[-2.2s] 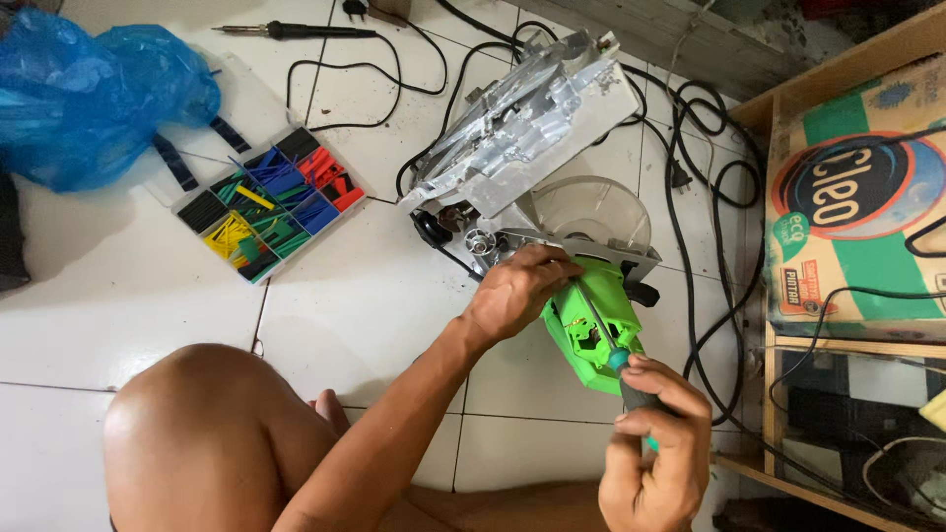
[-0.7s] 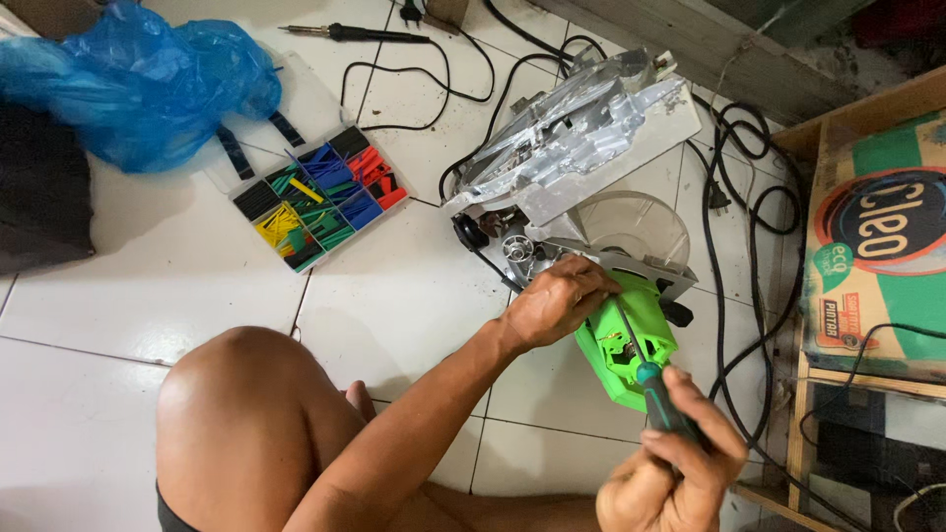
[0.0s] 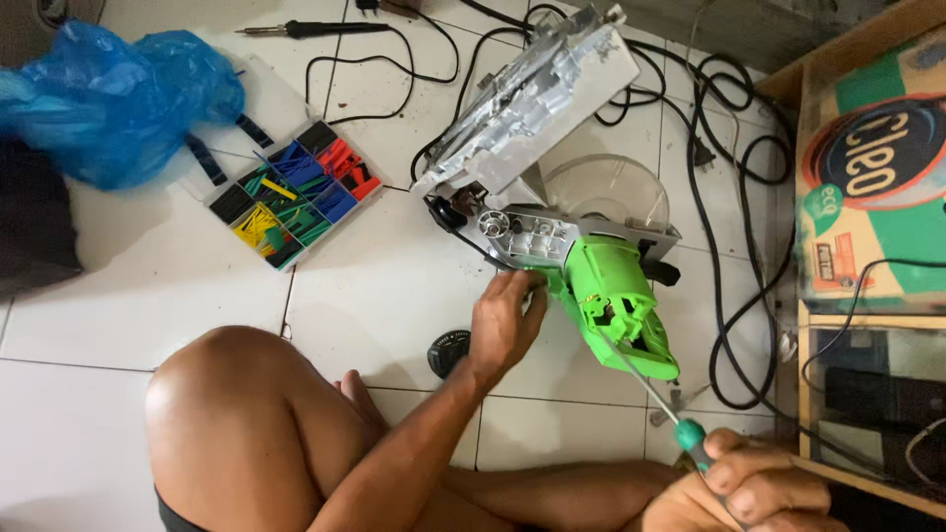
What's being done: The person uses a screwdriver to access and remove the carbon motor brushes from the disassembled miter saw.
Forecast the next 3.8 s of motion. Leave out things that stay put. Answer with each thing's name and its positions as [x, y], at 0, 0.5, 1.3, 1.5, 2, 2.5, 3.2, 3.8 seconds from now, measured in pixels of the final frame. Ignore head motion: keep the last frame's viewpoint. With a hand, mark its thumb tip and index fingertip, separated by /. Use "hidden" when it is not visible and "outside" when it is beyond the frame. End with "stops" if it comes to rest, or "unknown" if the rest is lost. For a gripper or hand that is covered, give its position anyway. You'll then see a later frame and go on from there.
green and black screwdriver: [692, 439] outside [643, 433] [607, 403] [589, 388] [586, 387] [582, 383] [595, 390]
left hand: [542, 293]/[544, 286] [595, 374]/[602, 358] [556, 308]/[557, 301] [564, 301]/[567, 295] [568, 304]/[569, 297] [567, 306]/[568, 298] [572, 309]/[570, 302] [577, 314]/[573, 300]
right hand: outside/[757, 529] outside [661, 486]/[692, 484] [605, 446]/[634, 444] [580, 429]/[609, 427] [578, 423]/[600, 419] [605, 426]/[578, 410] [610, 418]/[632, 416]

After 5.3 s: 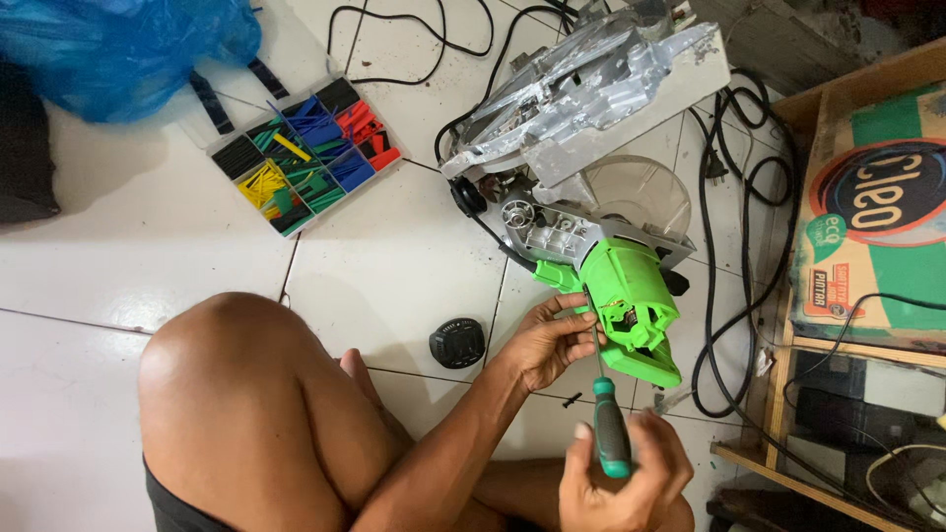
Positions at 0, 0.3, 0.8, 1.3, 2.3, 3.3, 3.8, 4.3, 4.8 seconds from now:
green and black screwdriver: [605, 395] [606, 395] [607, 396] [614, 417] [619, 397] [629, 402] [634, 397] [632, 399] [641, 406]
left hand: [592, 320]/[586, 302] [592, 320]/[586, 300] [586, 289]/[586, 303] [586, 292]/[590, 305] [585, 298]/[584, 303] [591, 300]/[586, 309] [593, 300]/[591, 307] [590, 291]/[590, 302] [586, 294]/[593, 303]
right hand: [600, 433]/[634, 422] [600, 433]/[619, 422] [615, 424]/[620, 419] [619, 447]/[627, 448] [621, 424]/[621, 420] [610, 441]/[634, 422] [616, 444]/[634, 419] [601, 443]/[613, 423] [622, 438]/[637, 415]

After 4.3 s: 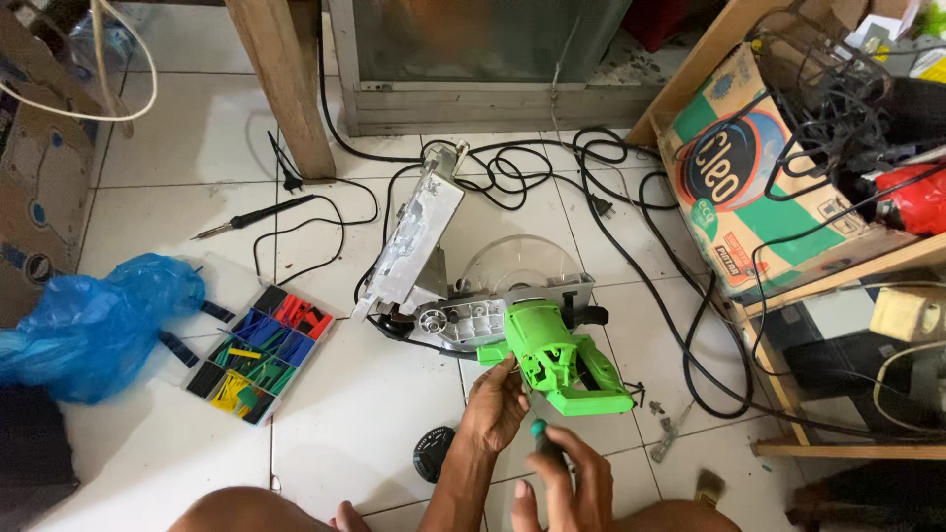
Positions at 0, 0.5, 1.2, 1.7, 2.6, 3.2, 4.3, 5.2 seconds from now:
green and black screwdriver: [541, 433] [542, 436] [530, 430] [528, 438] [533, 431] [537, 441] outside [659, 434]
black housing screw: hidden hidden hidden hidden hidden hidden [544, 425] [588, 456]
left hand: [515, 354]/[519, 364] [514, 358]/[525, 363] [514, 354]/[521, 360] [512, 359]/[522, 368] [515, 369]/[516, 372] [520, 381]/[516, 367] [547, 435]/[543, 445] [585, 401]/[577, 395]
right hand: [533, 486]/[531, 461] [541, 473]/[539, 445] [538, 478]/[531, 474] [538, 491]/[513, 497] [539, 469]/[529, 446] [515, 480]/[549, 450] outside [656, 473]/[670, 460]

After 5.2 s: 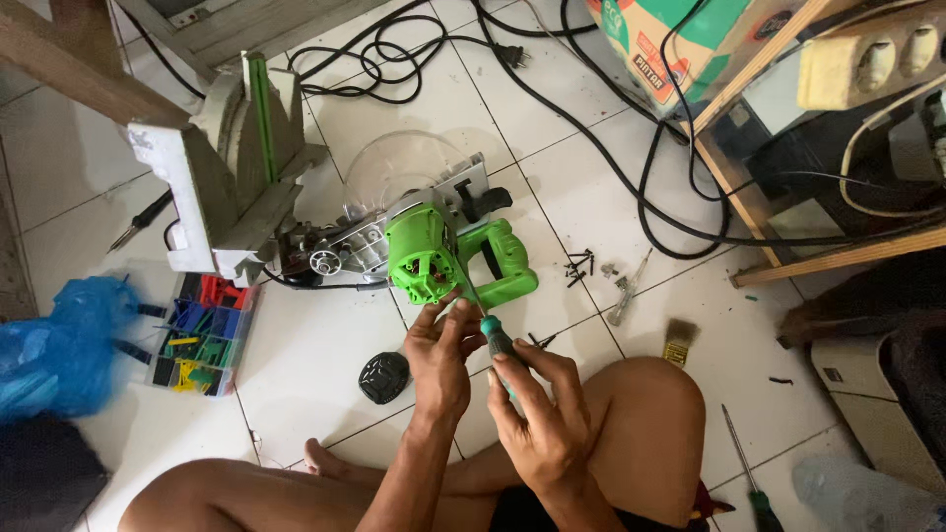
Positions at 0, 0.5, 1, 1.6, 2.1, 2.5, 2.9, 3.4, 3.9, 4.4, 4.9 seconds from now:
green and black screwdriver: [492, 330] [491, 327] [483, 331] [467, 338] [460, 329] [459, 330] [421, 398] [447, 380] [453, 391] [457, 369] [457, 369]
black housing screw: hidden hidden hidden hidden hidden hidden hidden [546, 302] [511, 313] hidden hidden
left hand: [461, 303]/[462, 297] [473, 305]/[473, 283] [467, 307]/[467, 287] [431, 388]/[439, 299] [484, 348]/[443, 346] [488, 330]/[445, 351] [424, 405]/[392, 427] [425, 364]/[435, 384] [422, 371]/[418, 417] [361, 220]/[417, 265] [407, 200]/[431, 226]
right hand: [497, 371]/[499, 357] [490, 371]/[493, 354] [484, 371]/[482, 355] [490, 408]/[489, 298] [513, 308]/[487, 291] [472, 264]/[458, 248] [453, 263]/[465, 261] [548, 304]/[559, 315] [534, 280]/[552, 281] [378, 283]/[407, 219] [389, 277]/[401, 226]

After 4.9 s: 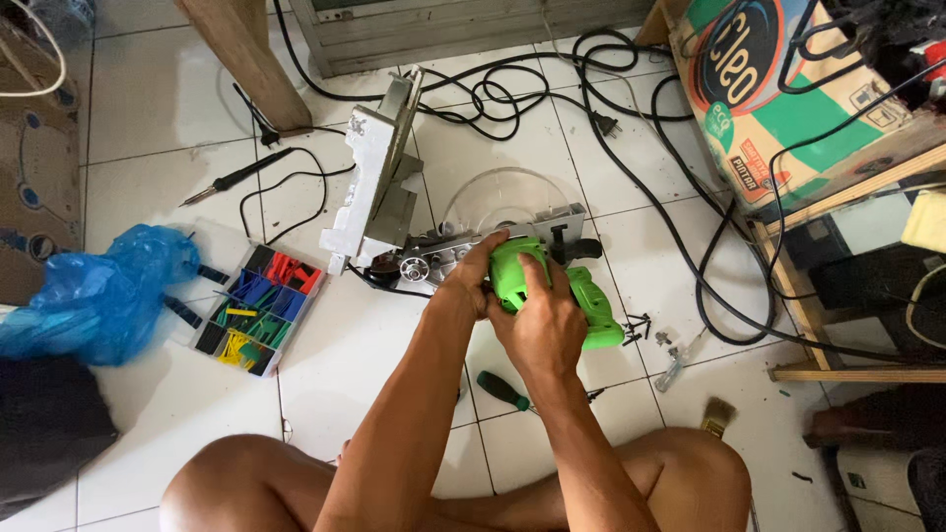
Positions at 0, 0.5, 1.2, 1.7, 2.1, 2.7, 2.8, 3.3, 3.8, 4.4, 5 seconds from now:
green motor housing with handle: [535, 284] [534, 283] [533, 284] [532, 287] [529, 291] [530, 289] [529, 289] [536, 292] [539, 298] [541, 294] [554, 308]
left hand: [513, 230]/[522, 259] [509, 230]/[516, 255] [513, 229]/[520, 257] [509, 232]/[518, 264] [510, 232]/[518, 265] [509, 230]/[524, 256] [511, 230]/[524, 255] [506, 230]/[521, 255] [505, 233]/[526, 260] [514, 239]/[528, 264] [519, 251]/[535, 276]
right hand: [495, 300]/[522, 255] [493, 300]/[523, 257] [492, 300]/[521, 259] [527, 237]/[543, 256] [498, 250]/[523, 264] [491, 269]/[530, 254] [491, 268]/[530, 251] [503, 265]/[535, 252] [644, 268]/[637, 270] [578, 326]/[579, 317] [596, 345]/[594, 327]

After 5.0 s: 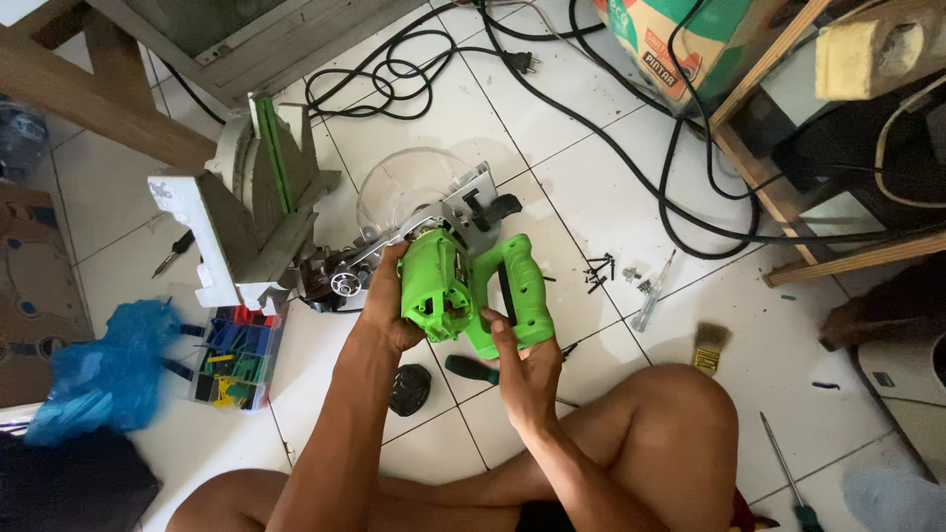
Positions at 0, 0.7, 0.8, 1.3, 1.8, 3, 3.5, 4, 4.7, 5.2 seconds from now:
green motor housing with handle: [461, 288] [458, 313] [457, 314] [459, 320] [459, 327] [447, 383] [446, 369] [453, 344] stops
left hand: [413, 241]/[444, 259] [406, 258]/[443, 279] [406, 259]/[440, 282] [407, 263]/[441, 285] [406, 269]/[438, 294] [416, 368]/[412, 358] [428, 388]/[409, 348] [443, 396]/[414, 332] [447, 392]/[417, 329] [440, 386]/[422, 319]
right hand: [497, 319]/[502, 298] [492, 360]/[514, 329] [491, 362]/[512, 329] [491, 370]/[517, 332] [489, 382]/[520, 339] [485, 412]/[502, 371] [496, 382]/[503, 352] [513, 352]/[513, 338] [492, 349]/[498, 329] [508, 353]/[534, 339]

